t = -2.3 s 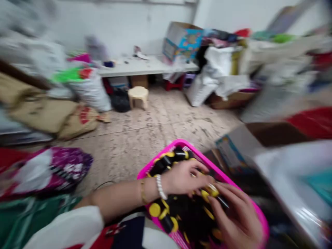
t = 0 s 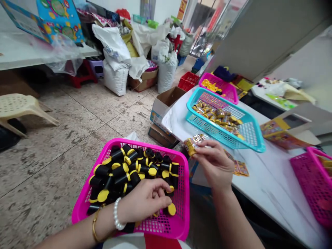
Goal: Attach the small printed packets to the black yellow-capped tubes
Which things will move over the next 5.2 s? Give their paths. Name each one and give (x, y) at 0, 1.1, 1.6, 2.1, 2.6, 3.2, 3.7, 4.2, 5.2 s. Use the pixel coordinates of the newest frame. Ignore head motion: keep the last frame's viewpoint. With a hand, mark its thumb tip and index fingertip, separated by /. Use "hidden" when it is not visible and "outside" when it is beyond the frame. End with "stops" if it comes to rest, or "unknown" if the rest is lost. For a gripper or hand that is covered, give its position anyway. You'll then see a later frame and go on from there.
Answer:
small printed packet: hidden (164, 159) (148, 180) (150, 180) (146, 182) (134, 173) (135, 164) (139, 167) (138, 174)
black tube with yellow cap: hidden hidden hidden hidden hidden hidden (148, 163) (149, 167) (153, 176)
left hand: (171, 200)/(171, 194) (158, 173)/(157, 170) (144, 168)/(142, 165) (143, 178)/(143, 180) (145, 182)/(143, 181) (131, 171)/(132, 173) (135, 164)/(136, 164) (137, 164)/(138, 167) (144, 174)/(144, 167)
right hand: (192, 156)/(194, 153) (173, 164)/(170, 163) (152, 169)/(155, 180) (156, 170)/(157, 182) (152, 176)/(151, 184) (148, 158)/(143, 153) (150, 164)/(146, 155) (147, 170)/(142, 161) (147, 177)/(144, 166)

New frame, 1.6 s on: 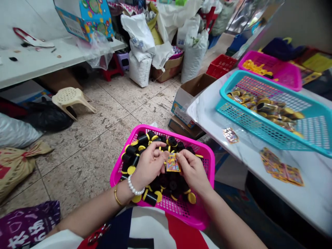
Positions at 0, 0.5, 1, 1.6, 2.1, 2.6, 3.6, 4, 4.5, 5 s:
small printed packet: (172, 163) (174, 163) (170, 164) (159, 154) (161, 147) (164, 150) (163, 156) (167, 153) (175, 152) (167, 153)
black tube with yellow cap: hidden hidden hidden hidden (173, 147) (174, 152) (178, 160) (169, 154) (176, 152) (169, 155)
pink plastic basket of black tubes: (163, 174) (163, 174) (163, 174) (163, 174) (163, 174) (163, 174) (163, 174) (163, 174) (162, 163) (158, 179)
left hand: (169, 151)/(167, 149) (168, 160)/(168, 162) (169, 164)/(167, 163) (157, 152)/(157, 155) (161, 146)/(161, 147) (163, 146)/(163, 150) (169, 157)/(169, 150) (170, 153)/(169, 148) (136, 138)/(139, 142) (156, 153)/(155, 140)
right hand: (177, 153)/(179, 164) (181, 156)/(181, 167) (176, 160)/(174, 167) (171, 145)/(167, 140) (175, 148)/(171, 140) (172, 154)/(167, 144) (171, 161)/(170, 149) (171, 159)/(170, 148) (182, 156)/(179, 148) (177, 163)/(176, 153)

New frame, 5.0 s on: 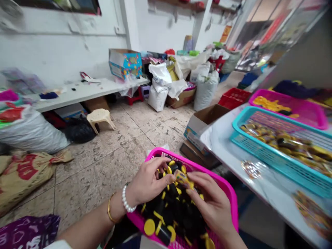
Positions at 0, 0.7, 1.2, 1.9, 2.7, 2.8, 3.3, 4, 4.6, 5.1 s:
small printed packet: (182, 179) (184, 179) (186, 179) (191, 187) (193, 179) (193, 180) (194, 177) (195, 191) (235, 181) hidden
black tube with yellow cap: (184, 181) (186, 181) (187, 182) (192, 189) (193, 180) (193, 180) (195, 178) (196, 192) (235, 182) hidden

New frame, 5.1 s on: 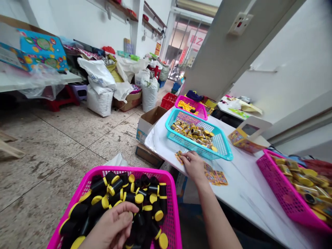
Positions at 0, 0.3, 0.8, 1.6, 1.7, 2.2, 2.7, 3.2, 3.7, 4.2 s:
small printed packet: (180, 156) (181, 156) (140, 186) (134, 202) (131, 205) (123, 206) (93, 197) (103, 190) (131, 181) (132, 181)
black tube with yellow cap: hidden hidden hidden hidden hidden hidden hidden (128, 183) (143, 179) (144, 177)
left hand: (137, 208)/(139, 210) (138, 202)/(140, 206) (141, 190)/(140, 192) (121, 200)/(127, 203) (122, 201)/(127, 205) (119, 212)/(121, 216) (88, 202)/(94, 202) (97, 188)/(100, 187) (128, 179)/(127, 181) (130, 180)/(129, 181)
right hand: (182, 154)/(180, 155) (184, 152)/(182, 153) (146, 197)/(144, 185) (140, 197)/(142, 212) (139, 199)/(139, 214) (117, 210)/(116, 212) (103, 182)/(103, 176) (128, 184)/(128, 172) (146, 178)/(146, 171) (149, 177)/(147, 173)

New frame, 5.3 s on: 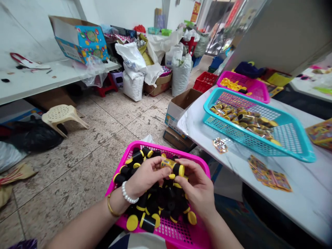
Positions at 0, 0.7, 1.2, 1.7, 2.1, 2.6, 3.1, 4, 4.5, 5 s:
small printed packet: (168, 165) (172, 174) (173, 174) (174, 180) (178, 176) (173, 175) (177, 181) hidden hidden hidden
black tube with yellow cap: (177, 169) (174, 174) (175, 174) (175, 182) (179, 177) (175, 176) (178, 183) hidden hidden hidden
small printed packet: hidden hidden hidden hidden hidden hidden hidden (220, 144) (186, 158) (178, 173)
left hand: (172, 169)/(170, 164) (178, 179)/(179, 168) (176, 174)/(175, 166) (174, 168)/(173, 176) (177, 170)/(176, 170) (177, 179)/(178, 171) (178, 173)/(176, 177) (177, 183)/(174, 184) (184, 164)/(183, 164) (167, 162)/(167, 172)
right hand: (178, 175)/(182, 164) (179, 179)/(179, 171) (178, 181)/(179, 172) (179, 186)/(179, 177) (181, 178)/(183, 166) (178, 182)/(177, 174) (182, 182)/(181, 177) (222, 142)/(220, 143) (194, 166)/(190, 162) (183, 168)/(183, 181)

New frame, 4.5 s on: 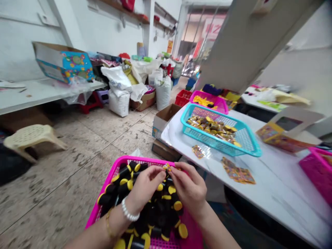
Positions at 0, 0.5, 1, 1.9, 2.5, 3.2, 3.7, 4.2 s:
small printed packet: (168, 168) (162, 184) (156, 186) (143, 183) (154, 183) (150, 183) (153, 181) (154, 185)
black tube with yellow cap: hidden hidden hidden (162, 186) (164, 184) (154, 184) (155, 182) (155, 185)
left hand: (165, 174)/(166, 175) (150, 175)/(151, 185) (153, 189)/(154, 188) (142, 180)/(143, 182) (153, 178)/(152, 182) (157, 186)/(157, 179) (157, 187)/(155, 164) (154, 185)/(156, 180)
right hand: (175, 175)/(170, 171) (166, 178)/(167, 191) (160, 189)/(161, 200) (161, 190)/(161, 180) (160, 186)/(165, 181) (161, 191)/(160, 174) (159, 188)/(160, 180) (158, 188)/(160, 180)

